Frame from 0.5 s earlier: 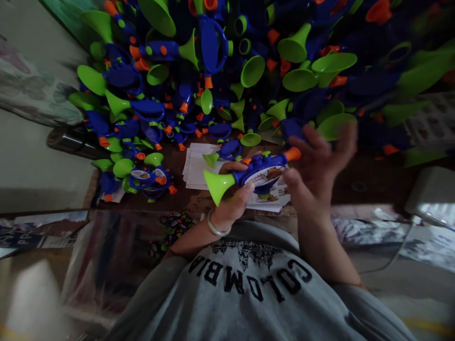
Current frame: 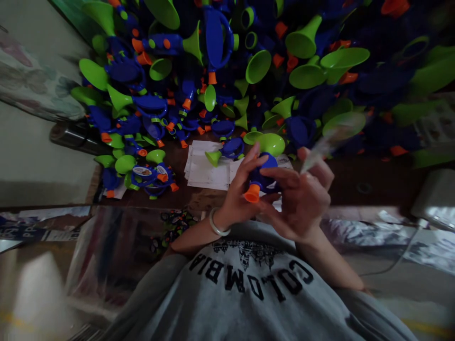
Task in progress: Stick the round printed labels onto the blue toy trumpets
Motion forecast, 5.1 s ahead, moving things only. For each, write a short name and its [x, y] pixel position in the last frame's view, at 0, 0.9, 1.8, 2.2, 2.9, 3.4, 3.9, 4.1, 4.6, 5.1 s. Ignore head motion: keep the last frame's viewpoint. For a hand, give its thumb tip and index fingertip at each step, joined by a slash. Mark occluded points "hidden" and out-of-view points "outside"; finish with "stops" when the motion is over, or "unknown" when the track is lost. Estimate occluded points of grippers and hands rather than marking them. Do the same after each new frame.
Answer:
blue toy trumpet with green bell: [263, 170] [271, 173] [263, 170] [171, 164] [181, 172] stops
oval printed label: [333, 141] [270, 181] [263, 177] [223, 174] [185, 171] stops
white label backing sheet: [268, 196] [268, 196] [268, 196] [268, 196] [268, 196] [268, 196] [256, 179] [256, 180] [255, 179] [264, 178]
left hand: [278, 201]/[264, 158] [265, 197]/[266, 167] [261, 188]/[262, 171] [189, 173]/[191, 161] [248, 194]/[233, 175] [247, 192]/[233, 178] [246, 189]/[232, 179] [245, 186]/[235, 175] [257, 155]/[250, 149] [264, 163]/[260, 164]
right hand: [257, 204]/[301, 171] [280, 173]/[289, 171] [274, 167]/[286, 153] [273, 175]/[282, 160] [261, 183]/[277, 160] [269, 177]/[281, 156] [263, 177]/[274, 153] [267, 181]/[277, 152] [265, 191]/[276, 157] [276, 187]/[266, 187]

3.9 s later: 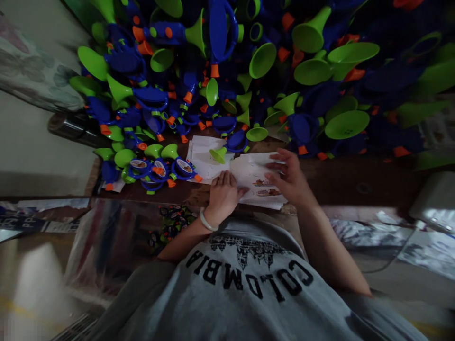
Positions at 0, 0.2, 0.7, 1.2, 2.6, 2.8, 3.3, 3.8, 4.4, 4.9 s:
blue toy trumpet with green bell: [235, 143] [235, 143] [235, 143] [235, 143] [235, 143] [235, 143] [235, 143] [235, 143] [213, 143] [257, 182]
oval printed label: hidden hidden hidden hidden [268, 195] [268, 195] hidden hidden [287, 144] [288, 129]
oval printed label: hidden hidden [265, 181] hidden [388, 215] [298, 150] hidden hidden [298, 136] [312, 127]
white label backing sheet: [256, 176] [256, 177] [253, 175] [262, 174] [262, 176] [262, 176] [260, 173] [264, 174] [273, 195] [273, 195]
left hand: [245, 186]/[232, 176] [245, 183]/[235, 172] [258, 152]/[251, 145] [265, 160]/[261, 161] [249, 143]/[242, 148] [248, 141]/[241, 146] [251, 145]/[245, 149] [270, 150]/[268, 147] [200, 162]/[198, 145] [243, 193]/[222, 161]
right hand: [263, 175]/[275, 151] [267, 179]/[278, 150] [265, 188]/[277, 154] [276, 184]/[266, 185] [269, 204]/[277, 177] [266, 195]/[283, 163] [278, 192]/[309, 175] unknown

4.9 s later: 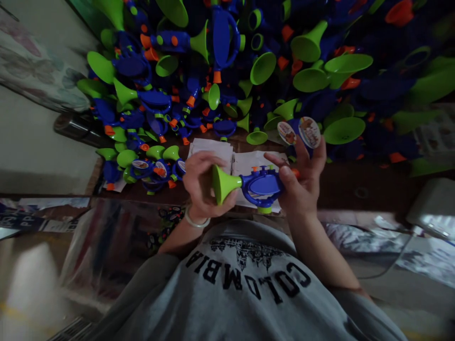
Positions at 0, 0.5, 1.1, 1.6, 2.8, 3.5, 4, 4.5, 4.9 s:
blue toy trumpet with green bell: [256, 184] [252, 176] [256, 175] [257, 172] [268, 171] [256, 171] [250, 171] [262, 173] [265, 173]
oval printed label: [287, 134] [288, 152] [263, 181] [264, 180] [262, 178] hidden hidden hidden hidden
oval printed label: [309, 132] [394, 119] [314, 138] [313, 139] [323, 133] [288, 165] [267, 184] [265, 181] [265, 180]
left hand: [242, 195]/[223, 163] [239, 183]/[245, 152] [267, 195]/[255, 156] [268, 189]/[257, 156] [261, 186]/[252, 158] [268, 192]/[260, 162] [255, 192]/[251, 156] [264, 199]/[263, 161] [264, 189]/[262, 163]
right hand: [278, 172]/[323, 136] [297, 164]/[403, 129] [274, 178]/[332, 141] [274, 176]/[331, 142] [272, 172]/[336, 134] unknown

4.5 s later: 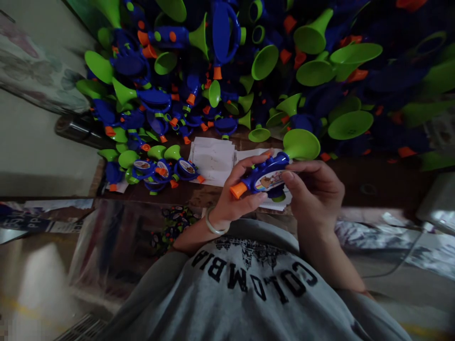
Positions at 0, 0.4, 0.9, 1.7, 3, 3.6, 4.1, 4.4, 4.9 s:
blue toy trumpet with green bell: [269, 172] [273, 172] [277, 172] [163, 163] stops
oval printed label: [270, 180] [269, 178] [270, 180] hidden [168, 161] stops
white label backing sheet: [249, 156] [249, 156] [249, 156] [249, 156] [218, 158] [211, 157] stops
white sheet of printed labels: hidden hidden hidden hidden [264, 175] [264, 175] [263, 155] [269, 154] [277, 150]
left hand: [269, 198]/[267, 159] [268, 188]/[266, 160] [269, 194]/[270, 167] [210, 175]/[201, 153] [241, 169]/[240, 153] [238, 165]/[236, 158] [244, 166]/[239, 145] [248, 175]/[249, 155] [253, 175]/[251, 158]
right hand: [281, 172]/[286, 169] [279, 172]/[282, 170] [274, 173]/[292, 157] [269, 179]/[278, 156] [261, 194]/[257, 175] [273, 185]/[267, 184] [295, 179]/[294, 166] [282, 174]/[289, 155] [285, 173]/[289, 159]

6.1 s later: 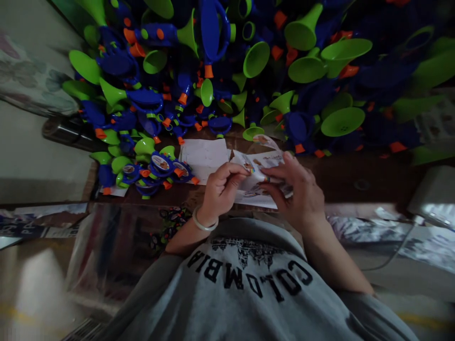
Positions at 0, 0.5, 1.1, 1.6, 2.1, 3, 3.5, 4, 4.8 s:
blue toy trumpet with green bell: [343, 122] [343, 122] [353, 131] [252, 164] [253, 168] [252, 166] [249, 168] [248, 168] [246, 171]
oval printed label: [249, 171] hidden hidden hidden [261, 175] [258, 174] [258, 176] [257, 176] [246, 184]
oval printed label: [267, 142] [235, 221] outside [411, 94] [353, 120] [340, 116] [371, 104] [385, 110] [289, 122]
white sheet of printed labels: [255, 172] [266, 171] [266, 174] [265, 194] stops
left hand: [245, 172]/[248, 176] [246, 160]/[242, 159] [259, 170]/[266, 163] [252, 169]/[246, 149] [259, 190]/[248, 152] [255, 180]/[247, 153] [252, 185]/[245, 158] [255, 186]/[246, 155] [262, 187]/[250, 159]
right hand: [265, 181]/[287, 145] [255, 229]/[244, 240] [346, 130]/[420, 98] unknown

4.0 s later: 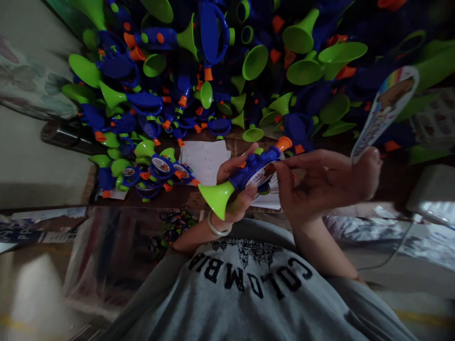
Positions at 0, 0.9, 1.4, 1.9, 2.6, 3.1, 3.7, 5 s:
blue toy trumpet with green bell: [250, 170] [246, 173] [267, 171] [243, 174] [253, 173] [252, 173] [253, 172] [190, 162]
oval printed label: [259, 177] [248, 185] [270, 177] hidden hidden hidden hidden hidden
oval printed label: [384, 112] [284, 125] [307, 143] [282, 163] [258, 181] [256, 181] [255, 180] [193, 162]
left hand: [257, 187]/[247, 157] [263, 188]/[251, 160] [273, 191]/[272, 164] [260, 202]/[240, 154] [263, 203]/[252, 152] [260, 197]/[253, 153] [259, 194]/[257, 159] [240, 183]/[229, 156]
right hand: [268, 166]/[369, 149] [258, 176]/[296, 125] [285, 169]/[332, 128] unknown

